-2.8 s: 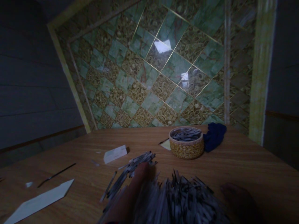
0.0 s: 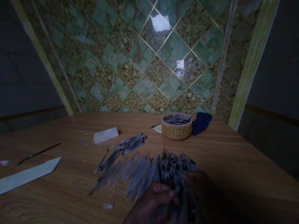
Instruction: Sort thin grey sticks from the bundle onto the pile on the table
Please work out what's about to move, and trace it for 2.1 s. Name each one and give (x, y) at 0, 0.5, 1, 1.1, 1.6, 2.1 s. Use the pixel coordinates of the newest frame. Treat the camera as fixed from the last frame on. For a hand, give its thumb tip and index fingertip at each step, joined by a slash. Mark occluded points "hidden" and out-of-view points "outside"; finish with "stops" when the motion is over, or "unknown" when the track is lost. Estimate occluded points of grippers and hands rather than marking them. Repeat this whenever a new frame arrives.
thin grey stick with black tip: (175, 194) (176, 201) stops
left hand: (174, 191)/(178, 207) (175, 201)/(179, 215) (176, 201)/(180, 215) (175, 200)/(180, 215) (174, 198)/(178, 213) (178, 200)/(179, 216)
right hand: (182, 175)/(190, 191) (180, 190)/(184, 199) (181, 192)/(182, 199) (181, 187)/(182, 199) (185, 193)/(185, 191) (181, 190)/(182, 186)

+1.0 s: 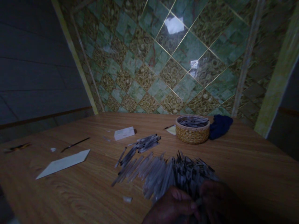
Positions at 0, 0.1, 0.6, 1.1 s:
right hand: (200, 196)/(200, 204) (200, 191)/(201, 204) (204, 198)/(203, 196) (199, 194)/(200, 190)

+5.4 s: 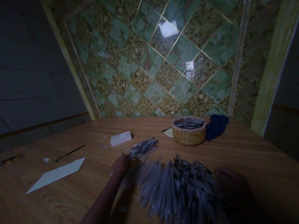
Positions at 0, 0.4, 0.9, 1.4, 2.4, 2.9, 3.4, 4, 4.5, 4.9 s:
thin translucent grey stick: (126, 159) (157, 169) (180, 178) (176, 185) (178, 182) (175, 195) (156, 180) (164, 197) (181, 221) (180, 181)
left hand: (133, 158)/(131, 160) (156, 162)/(155, 165) (178, 170)/(181, 174) (172, 173)/(176, 176) (172, 175)/(175, 173) (167, 167)/(169, 178) (153, 162)/(155, 169) (169, 172)/(169, 186) (196, 207)/(198, 221) (174, 185)/(176, 176)
right hand: (217, 173)/(215, 179) (202, 185)/(201, 189) (186, 201)/(190, 216) (180, 208)/outside (193, 195)/(199, 209) (178, 205)/outside (198, 213)/outside (203, 182)/(204, 189) (195, 187)/(204, 207) (201, 177)/(205, 194)

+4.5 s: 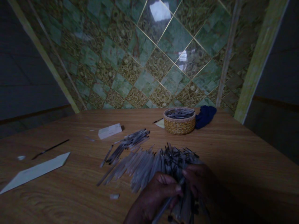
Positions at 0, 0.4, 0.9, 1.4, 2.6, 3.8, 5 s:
thin translucent grey stick: (168, 201) (168, 167) (167, 165) (168, 166) (170, 167) (170, 168) (152, 162)
left hand: (182, 187)/(184, 199) (162, 171)/(165, 162) (160, 163)/(161, 162) (161, 163)/(163, 163) (162, 162)/(164, 164) (159, 161)/(160, 166) (149, 157)/(148, 161)
right hand: (182, 171)/(190, 187) (188, 161)/(191, 175) (181, 174)/(183, 170) (184, 164)/(181, 172) (182, 172)/(185, 179) (185, 175)/(184, 172) (193, 167)/(193, 173)

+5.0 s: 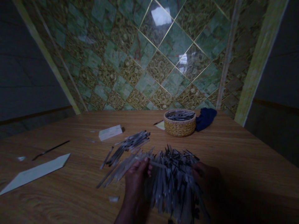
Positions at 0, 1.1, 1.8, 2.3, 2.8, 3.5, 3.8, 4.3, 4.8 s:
left hand: (149, 159)/(148, 163) (164, 160)/(163, 170) (165, 164)/(164, 168) (164, 164)/(164, 169) (163, 164)/(162, 169) (163, 164)/(163, 169) (163, 165)/(163, 168) (162, 165)/(162, 171) (157, 164)/(158, 170)

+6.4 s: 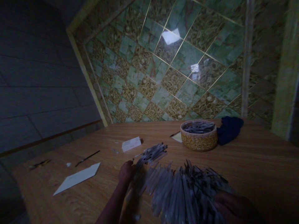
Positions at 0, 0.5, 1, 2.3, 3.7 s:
small bunch of grey sticks: (134, 164) (138, 161) (141, 163) (197, 177) hidden
left hand: (137, 164)/(135, 167) (140, 163)/(138, 162) (149, 164)/(150, 167) (193, 168)/(196, 170) unknown

